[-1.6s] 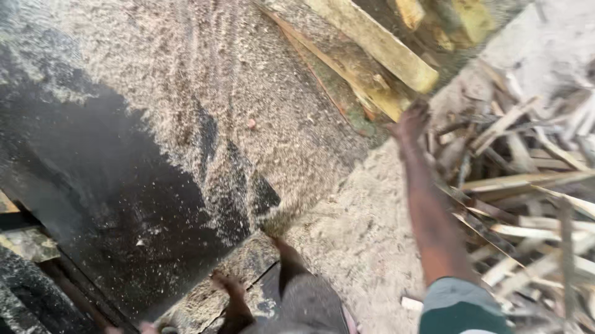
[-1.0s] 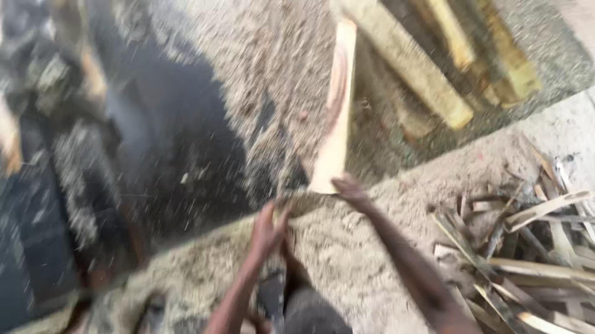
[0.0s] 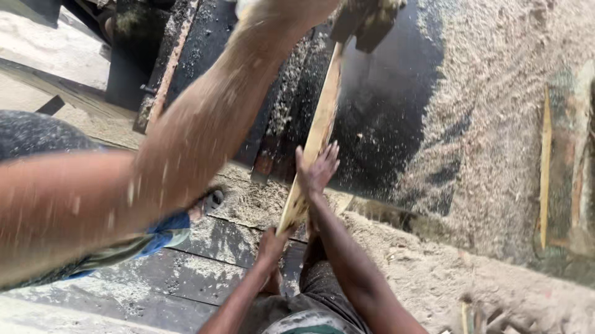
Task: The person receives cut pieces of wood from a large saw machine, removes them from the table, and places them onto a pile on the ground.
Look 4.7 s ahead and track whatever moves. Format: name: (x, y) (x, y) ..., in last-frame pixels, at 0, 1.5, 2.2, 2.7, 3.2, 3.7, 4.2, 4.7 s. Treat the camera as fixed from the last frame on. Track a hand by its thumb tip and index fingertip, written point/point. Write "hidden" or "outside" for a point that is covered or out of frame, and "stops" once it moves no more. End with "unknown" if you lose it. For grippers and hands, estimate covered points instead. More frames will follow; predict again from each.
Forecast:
pale wood slab with reddish streak: (314, 139) (349, 49) (336, 36) hidden hidden hidden hidden hidden
thin pale wood strip: (545, 167) (545, 167) (502, 150) (313, 213) (327, 102) (329, 99) (334, 56) (334, 36)
left hand: (293, 230)/(282, 236) (328, 80)/(314, 52) (388, 225)/(379, 208) (286, 304)/(280, 284) (316, 182)/(304, 186) (322, 178)/(292, 149) (324, 109)/(305, 83) (338, 77)/(309, 35)
right hand: (299, 147)/(335, 141) (434, 186)/(470, 192) (447, 199)/(443, 193) (289, 240)/(318, 212) (316, 106)/(327, 106) (303, 137)/(328, 131) (316, 74)/(333, 75) (454, 208)/(497, 216)

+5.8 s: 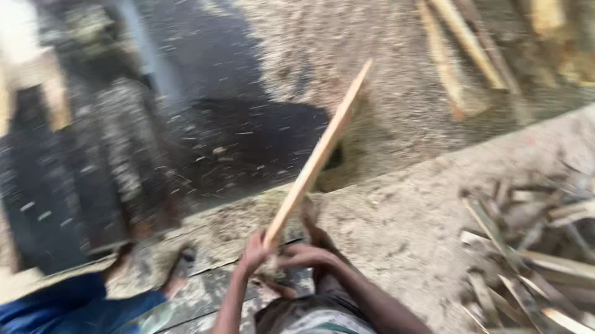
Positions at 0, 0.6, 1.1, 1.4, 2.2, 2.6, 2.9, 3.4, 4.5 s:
orange-edged wood strip: (318, 153) (192, 169) (172, 118) (144, 112) hidden hidden hidden hidden hidden
tapered yellowish wood slab: (444, 65) hidden hidden hidden (488, 45) (356, 60) (239, 186) (194, 162) (189, 104)
left hand: (286, 251)/(279, 235) (239, 253)/(240, 254) (201, 168)/(175, 159) (178, 142)/(146, 135) (267, 212)/(250, 200) (285, 176)/(280, 167) (259, 270)/(254, 264) (237, 233)/(241, 234) (223, 156)/(209, 140)
right hand: (280, 265)/(284, 259) (198, 196)/(215, 187) (171, 110)/(196, 103) (234, 157)/(232, 130) (473, 110)/(530, 98) (329, 145)/(325, 142) (259, 265)/(261, 251) (213, 194)/(235, 170) (223, 124)/(231, 116)

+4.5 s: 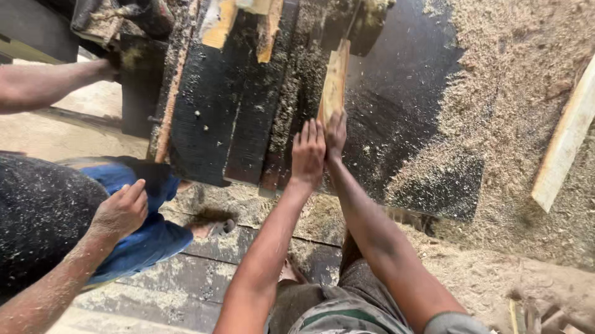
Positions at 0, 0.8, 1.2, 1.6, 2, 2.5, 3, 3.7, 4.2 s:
tapered yellowish wood slab: (333, 88) (342, 22) hidden hidden hidden hidden hidden hidden hidden
long pale wood slat: (567, 135) (499, 160) (341, 219) (309, 128) (315, 126) (323, 108) (312, 121) (462, 37) hidden
long brown wood strip: (585, 179) (585, 179) (585, 179) (585, 179) hidden hidden hidden outside (484, 188)
left hand: (320, 146)/(319, 126) (374, 213)/(361, 194) (311, 293)/(307, 279) (295, 213)/(298, 221) (307, 197)/(299, 215) (306, 188)/(298, 167) (313, 145)/(303, 122) (437, 231)/(437, 203) (384, 239)/(372, 226)
right hand: (337, 116)/(341, 110) (416, 190)/(418, 191) (325, 225)/(327, 234) (294, 141)/(319, 134) (303, 113)/(331, 109) (306, 145)/(332, 142) (299, 160)/(318, 131) outside (365, 248)/(359, 238)

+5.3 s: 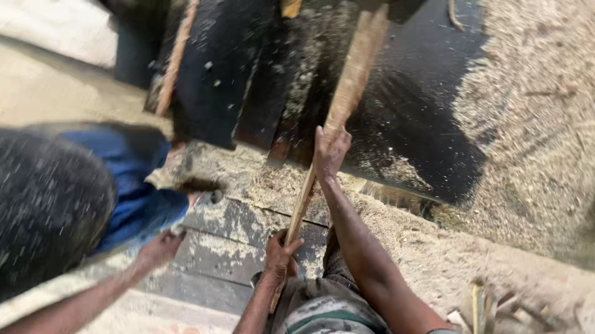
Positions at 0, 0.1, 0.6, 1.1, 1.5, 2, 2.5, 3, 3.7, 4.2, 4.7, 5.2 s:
long brown wood strip: (327, 148) (324, 138) (347, 102) (360, 79) (421, 28) hidden hidden hidden hidden hidden hidden hidden
thick tan wood slab: hidden hidden hidden hidden outside (563, 166) (368, 204) (326, 135) (347, 95) (350, 92) (359, 49) (394, 0)
left hand: (303, 241)/(291, 231) (304, 225)/(297, 221) (308, 208)/(311, 185) (313, 139)/(319, 115) (286, 78)/(276, 59) (442, 187)/(420, 175) (313, 251)/(312, 264) (280, 208)/(302, 219) (302, 195)/(318, 175) (315, 177)/(322, 156) (329, 78)/(329, 56) (342, 188)/(338, 178)
right hand: (317, 132)/(334, 127) (319, 111)/(340, 107) (311, 138)/(324, 139) (337, 103)/(348, 86) (546, 197)/outside (458, 191)/(441, 190) (336, 227)/(364, 214) (306, 151)/(330, 143) (329, 153)/(341, 137) (344, 138)/(352, 129) (381, 99)/(385, 83) outside

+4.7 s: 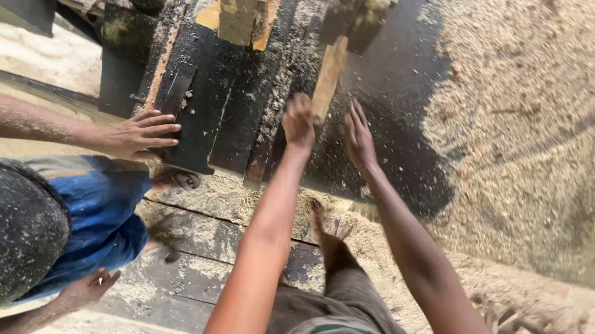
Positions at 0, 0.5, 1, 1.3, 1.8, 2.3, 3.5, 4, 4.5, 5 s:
thick tan wood slab: (328, 79) (355, 38) (355, 38) hidden hidden hidden hidden hidden hidden hidden
short yellow wood slab: outside outside outside (472, 175) (331, 215) (306, 119) (327, 90) (332, 103) (321, 101) (322, 79)
left hand: (303, 104)/(302, 85) (316, 208)/(312, 198) (346, 222)/(344, 217) (375, 225)/(374, 219) (296, 297)/(290, 266) (306, 196)/(275, 172) (314, 153)/(315, 146) (245, 290)/(242, 278) (252, 240)/(247, 233) (252, 217)/(238, 212)
right hand: (350, 123)/(355, 109) (568, 268)/outside outside (443, 233)/(440, 224) (305, 241)/(343, 221) (290, 144)/(312, 129) (338, 125)/(333, 118) (354, 122)/(352, 115) (339, 112)/(339, 108) (350, 75)/(345, 79)

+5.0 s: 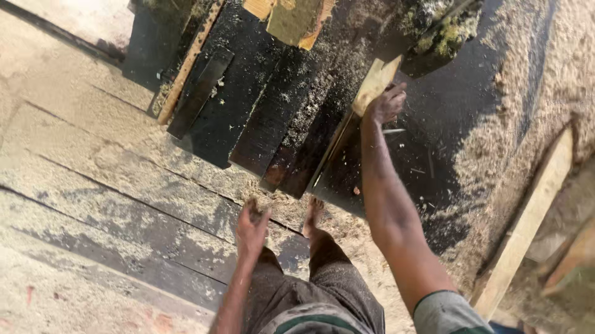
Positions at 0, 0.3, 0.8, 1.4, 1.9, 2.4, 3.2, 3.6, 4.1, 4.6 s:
short yellow wood slab: (375, 83) (383, 64) hidden hidden hidden hidden hidden hidden hidden hidden
dark guide strip with reddish end: (307, 116) (320, 105) (310, 166) (348, 253) (168, 300) (213, 242) (348, 123) (354, 136) stops
black guide strip: hidden hidden (349, 62) (349, 62) (322, 121) (329, 109) stops
long pointed pale plank: (525, 223) (525, 223) (525, 223) (525, 223) (525, 223) (525, 223) (525, 223) (525, 223) (532, 244) (413, 265)
left hand: (268, 212)/(254, 202) (285, 166)/(278, 161) (266, 255)/(268, 234) (192, 324)/(175, 309) (202, 314)/(188, 304) (192, 309)/(179, 294) (276, 267)/(264, 247) (230, 226)/(227, 225) (276, 252)/(269, 246) (342, 323)/(329, 293)
right hand: (404, 84)/(395, 86) (304, 142)/(339, 136) (283, 219)/(305, 212) (340, 295)/(321, 282) (296, 165)/(330, 151) (288, 224)/(279, 208) (341, 153)/(349, 140) (441, 302)/(457, 317) (460, 288)/(501, 297) (371, 310)/(354, 287)

